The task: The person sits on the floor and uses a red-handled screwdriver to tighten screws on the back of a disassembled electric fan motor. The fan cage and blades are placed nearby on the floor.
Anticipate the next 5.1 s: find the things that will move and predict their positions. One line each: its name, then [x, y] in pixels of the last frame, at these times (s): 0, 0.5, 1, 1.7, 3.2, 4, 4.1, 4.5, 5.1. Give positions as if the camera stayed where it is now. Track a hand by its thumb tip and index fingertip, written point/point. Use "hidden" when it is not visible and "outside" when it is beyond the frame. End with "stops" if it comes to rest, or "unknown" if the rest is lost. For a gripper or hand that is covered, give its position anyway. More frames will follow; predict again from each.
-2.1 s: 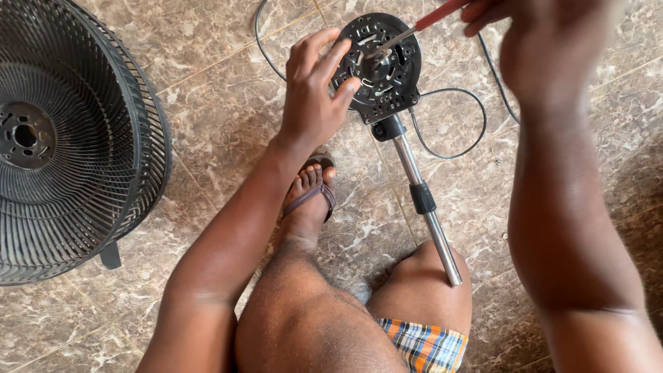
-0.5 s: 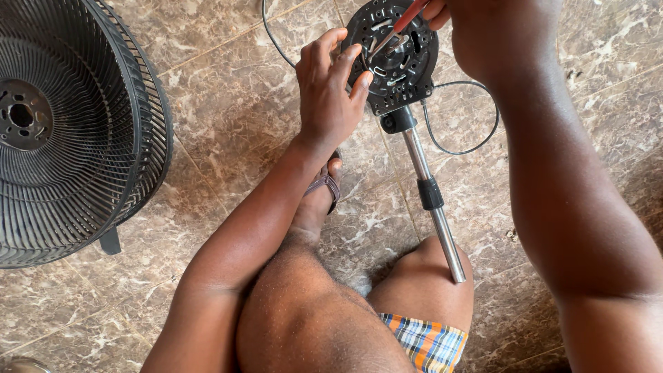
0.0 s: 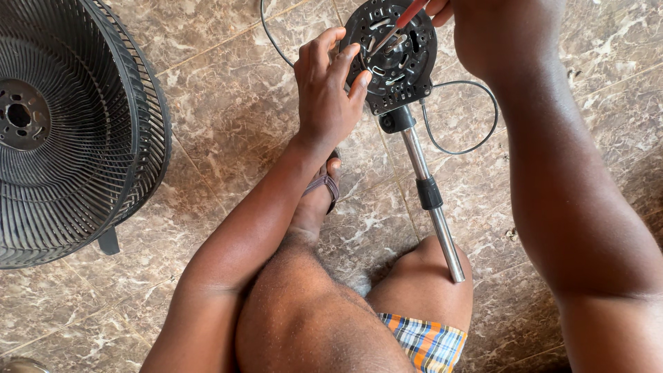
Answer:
red-handled screwdriver: hidden [411, 16] [415, 34] [412, 42] [407, 55] [395, 66] [396, 68] [395, 62] [404, 57]
black fan motor with metal pole and cord: [391, 56] [390, 55] [390, 58] [389, 56] [385, 65] [384, 68] [382, 69] [383, 67] [383, 74]
left hand: [368, 77]/[357, 49] [368, 78]/[358, 49] [377, 67]/[372, 55] [373, 69]/[371, 55] [371, 70]/[367, 60] stops

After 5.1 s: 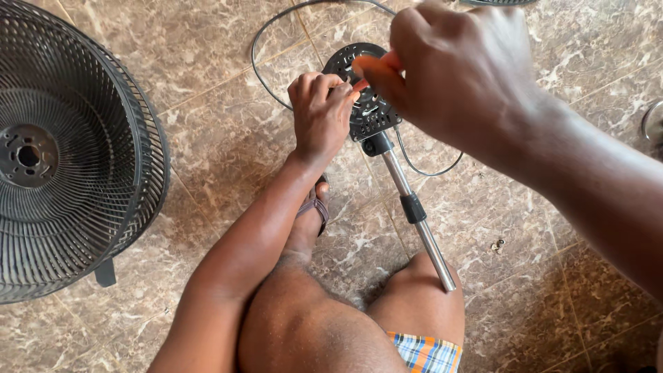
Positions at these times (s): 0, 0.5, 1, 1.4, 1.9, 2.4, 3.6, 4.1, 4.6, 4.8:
red-handled screwdriver: [378, 70] [386, 57] [377, 69] [381, 65] [389, 66] [383, 91] [342, 98] [496, 62] [456, 99] [456, 111]
black fan motor with metal pole and cord: [365, 95] [361, 94] [365, 90] [362, 92] [367, 88] [364, 89] [354, 93] [359, 86] [352, 90] [351, 90]
left hand: [358, 93]/[348, 87] [357, 94]/[351, 87] [356, 93]/[349, 87] [355, 93]/[348, 86] [356, 94]/[352, 87] [356, 95]/[350, 86] [343, 98]/[348, 85] [351, 98]/[349, 81] stops
right hand: [375, 69]/[408, 59] [379, 67]/[403, 45] [365, 80]/[408, 71] [378, 65]/[413, 62] [382, 79]/[403, 52] [389, 91]/[379, 73] [345, 78]/[375, 72] [501, 87]/[504, 91] [456, 135]/[464, 141] [459, 145]/[466, 150]

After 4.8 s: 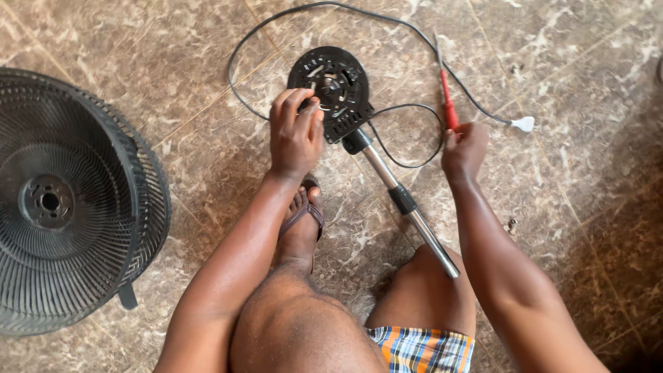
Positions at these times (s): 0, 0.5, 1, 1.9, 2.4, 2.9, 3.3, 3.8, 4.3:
red-handled screwdriver: [446, 93] [427, 89] [427, 89] [427, 89] [427, 89] [427, 89] [434, 79] [427, 78] [386, 121]
black fan motor with metal pole and cord: [331, 95] [308, 100] [316, 76] stops
left hand: [320, 111]/[318, 102] [338, 127]/[331, 118] [453, 134]/[451, 134] [462, 175]/[461, 160] [412, 129]/[417, 115] [328, 85]/[327, 75] [267, 92]/[262, 86] [312, 100]/[308, 98] [308, 97]/[306, 97]
right hand: [451, 130]/[459, 133] [470, 147]/[477, 147] [487, 162]/[491, 161] [462, 152]/[465, 152] [418, 123]/[410, 121] [362, 81]/[349, 84] [430, 106]/[447, 100] [417, 101]/[416, 116] [373, 160]/[384, 160]

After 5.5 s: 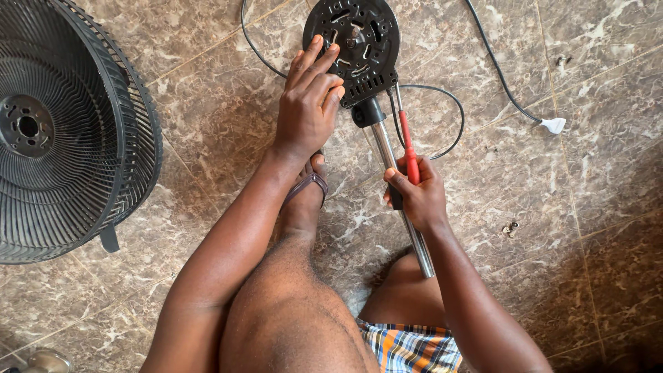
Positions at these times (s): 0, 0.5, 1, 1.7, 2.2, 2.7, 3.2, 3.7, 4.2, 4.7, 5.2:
red-handled screwdriver: [405, 130] [412, 130] [418, 22] [385, 15] [415, 14] [397, 8] [378, 11] [383, 9] [390, 4] [387, 3] [377, 7]
left hand: [341, 87]/[338, 90] [345, 90]/[342, 88] [358, 69]/[355, 62] [369, 77]/[364, 65] [385, 95]/[368, 76] [322, 55]/[313, 43] [326, 59]/[308, 29] [325, 60]/[311, 29] [324, 57]/[315, 35] [330, 63]/[318, 41] [330, 62]/[317, 41]
right hand: [389, 171]/[399, 165] [401, 169]/[405, 169] [418, 76]/[421, 77] [375, 69]/[383, 55] [385, 82]/[397, 65] [367, 66]/[381, 50] [370, 62]/[378, 52] [373, 58]/[380, 43] [370, 66]/[382, 52] [364, 57]/[383, 47] [360, 61]/[377, 47]

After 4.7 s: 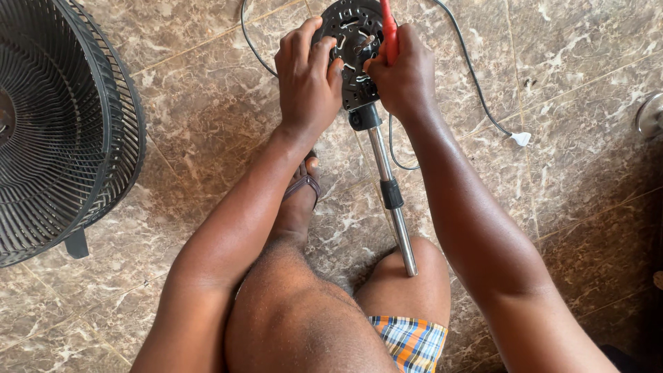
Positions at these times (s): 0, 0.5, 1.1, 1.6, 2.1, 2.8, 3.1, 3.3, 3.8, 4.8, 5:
red-handled screwdriver: [387, 18] [378, 21] [381, 20] [390, 20] [537, 30] [457, 73] [449, 73] [446, 70] [409, 63] [405, 51] [384, 61]
left hand: [340, 63]/[332, 41] [339, 62]/[331, 40] [340, 64]/[332, 42] [340, 64]/[332, 42] [347, 66]/[344, 53] [365, 77]/[359, 71] [364, 77]/[360, 73] [364, 76]/[360, 73] [366, 75]/[360, 70] [371, 72]/[372, 65] [363, 75]/[356, 73]
right hand: [369, 62]/[389, 54] [365, 65]/[383, 53] [368, 66]/[386, 55] [383, 51]/[390, 50] [630, 45]/[610, 28] [502, 56]/[509, 57] [489, 59]/[497, 59] [480, 53]/[490, 56] [396, 61]/[426, 41] [397, 43]/[448, 55] [377, 45]/[404, 23]

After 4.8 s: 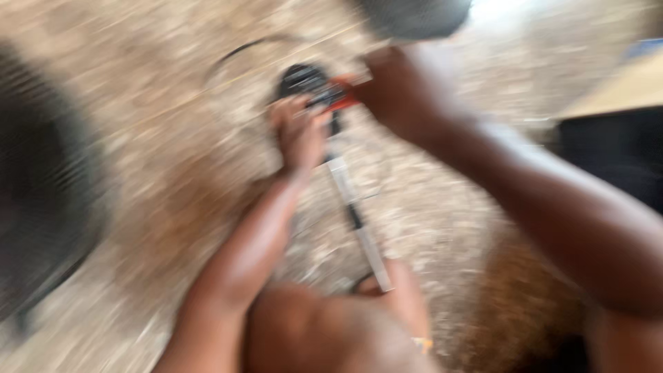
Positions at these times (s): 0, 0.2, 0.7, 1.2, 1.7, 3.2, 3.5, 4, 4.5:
red-handled screwdriver: [342, 93] [328, 101] [328, 97] [328, 102] [340, 92] [370, 85] [367, 84] stops
black fan motor with metal pole and cord: [308, 95] [298, 108] [297, 109] [298, 111] [305, 103] [315, 100] stops
left hand: [319, 116]/[319, 110] [314, 119]/[308, 118] [309, 119]/[301, 117] [307, 118]/[305, 114] [315, 115]/[308, 109] [319, 120]/[317, 112] stops
right hand: [335, 88]/[371, 92] [322, 91]/[336, 75] [319, 91]/[346, 82] [329, 96]/[355, 97] [345, 76]/[379, 82] [383, 79]/[388, 72] stops

